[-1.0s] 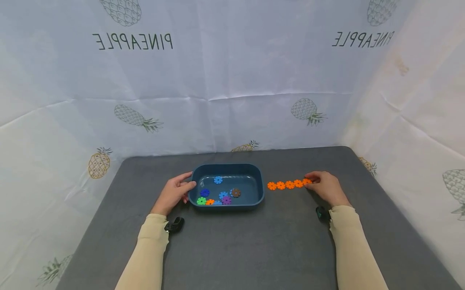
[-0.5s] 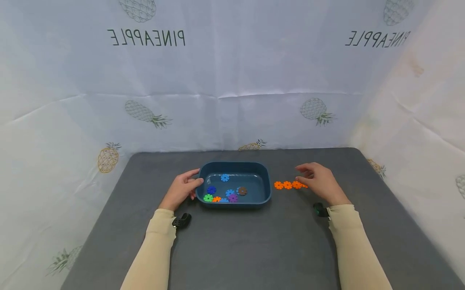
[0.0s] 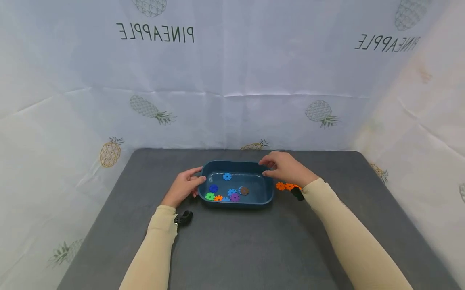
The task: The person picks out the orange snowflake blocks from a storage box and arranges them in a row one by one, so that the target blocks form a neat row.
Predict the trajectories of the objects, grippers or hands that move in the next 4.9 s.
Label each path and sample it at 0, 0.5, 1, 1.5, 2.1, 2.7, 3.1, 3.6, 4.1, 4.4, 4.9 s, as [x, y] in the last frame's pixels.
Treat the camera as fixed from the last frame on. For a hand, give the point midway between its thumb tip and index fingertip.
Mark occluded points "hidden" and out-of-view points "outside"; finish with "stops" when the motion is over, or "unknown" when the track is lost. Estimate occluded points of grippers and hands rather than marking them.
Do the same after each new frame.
orange snowflake block: [219, 198] [219, 198] [219, 198] [217, 198] [217, 196] [218, 192] [219, 182] [224, 176] [245, 171] [269, 171] [309, 176]
right hand: [262, 171] [230, 186] [213, 200] [213, 200] [213, 199] [213, 196] [213, 188] [219, 181] [242, 173] [267, 173] [309, 178]

